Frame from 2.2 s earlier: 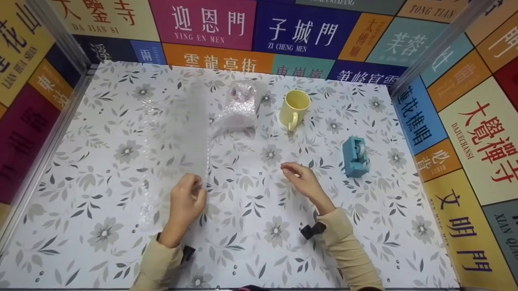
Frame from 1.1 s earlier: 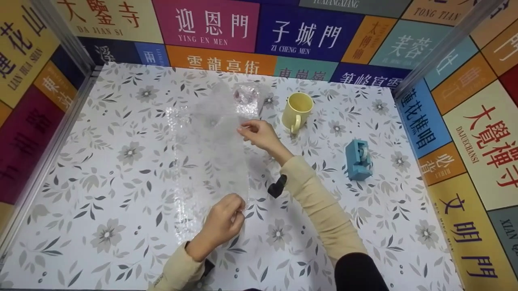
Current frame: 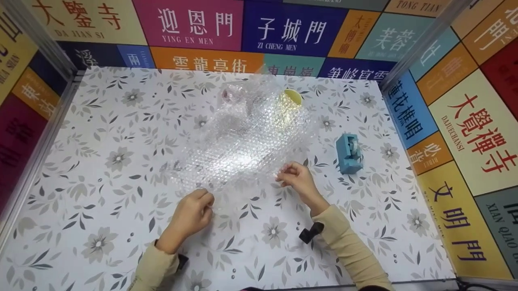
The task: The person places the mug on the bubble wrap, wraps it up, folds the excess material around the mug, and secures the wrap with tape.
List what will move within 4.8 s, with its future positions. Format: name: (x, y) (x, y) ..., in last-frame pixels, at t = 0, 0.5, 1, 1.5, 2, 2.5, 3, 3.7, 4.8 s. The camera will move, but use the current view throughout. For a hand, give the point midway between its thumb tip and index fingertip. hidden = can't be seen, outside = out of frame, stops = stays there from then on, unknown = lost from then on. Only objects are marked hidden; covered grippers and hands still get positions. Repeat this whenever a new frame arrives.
clear bubble wrap sheet: (243, 150) (245, 149) (245, 154) (249, 176) stops
left hand: (213, 202) (211, 200) (204, 198) (193, 193) (181, 193) (178, 170) (178, 157) (182, 162) (189, 170)
right hand: (286, 169) (316, 141) (318, 138) (320, 185) (320, 194) (319, 157) (302, 126) (289, 117) (299, 114)

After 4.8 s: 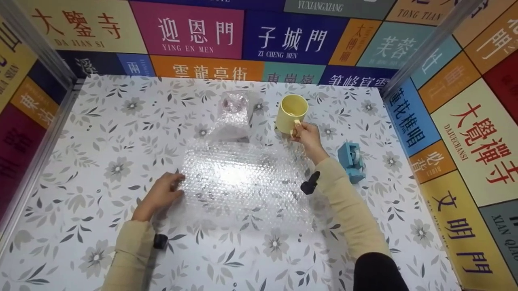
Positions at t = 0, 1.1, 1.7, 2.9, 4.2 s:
yellow mug: (291, 114) (273, 145) (258, 165) (255, 177) (257, 176)
right hand: (300, 123) (292, 156) (280, 173) (278, 183) (302, 172)

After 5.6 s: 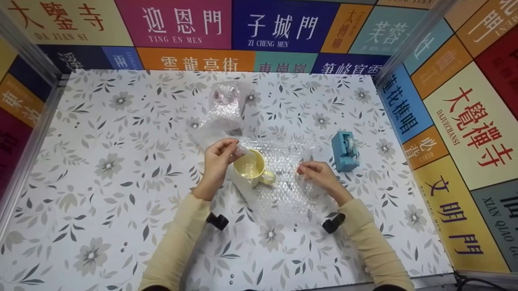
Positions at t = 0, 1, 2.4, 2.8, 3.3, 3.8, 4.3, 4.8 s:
left hand: (243, 140) (247, 168) stops
right hand: (305, 164) (310, 165) (304, 159) (307, 137) stops

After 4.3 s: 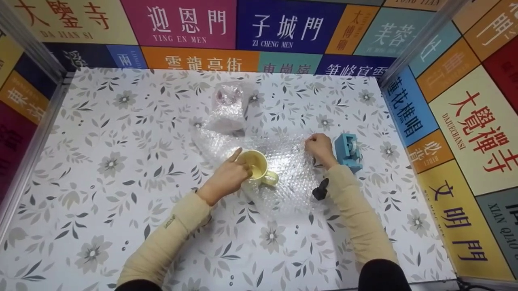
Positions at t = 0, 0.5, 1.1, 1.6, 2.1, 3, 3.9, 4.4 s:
clear bubble wrap sheet: (266, 175) (266, 175) (264, 173) (260, 174) (257, 176) (255, 176) stops
left hand: (247, 171) (248, 172) (249, 173) (248, 172) (248, 172) (243, 167) (235, 163) (234, 164)
right hand: (314, 141) (314, 139) (303, 135) (288, 144) (276, 157) (270, 163) (264, 170) (267, 163)

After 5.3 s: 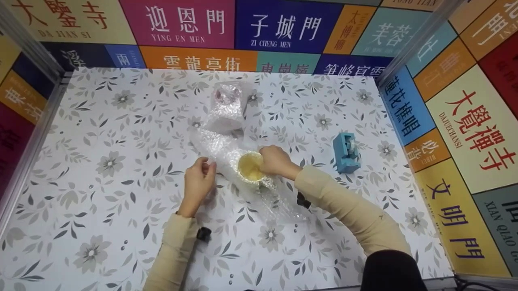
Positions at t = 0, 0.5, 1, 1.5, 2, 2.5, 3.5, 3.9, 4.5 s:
left hand: (218, 158) (198, 155) (197, 157) (193, 160) (211, 160) (214, 165) (235, 166) (239, 170) (237, 164)
right hand: (270, 161) (267, 161) (267, 161) (267, 161) (266, 161) (265, 160) (266, 161) (266, 160) (260, 156)

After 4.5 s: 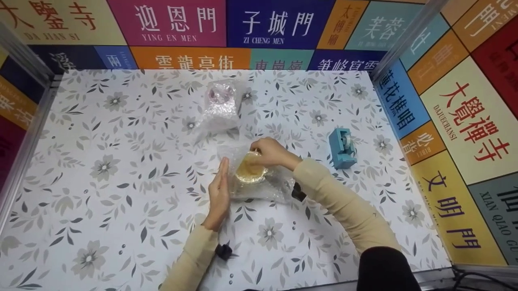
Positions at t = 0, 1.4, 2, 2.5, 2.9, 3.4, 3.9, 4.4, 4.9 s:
left hand: (233, 163) (243, 164) (243, 164) (245, 163) (247, 163) (247, 163) (247, 163) (252, 161) (253, 156)
right hand: (256, 155) (309, 170) (306, 160) (297, 159) (292, 160) (286, 156) (278, 161) (276, 165) (271, 170)

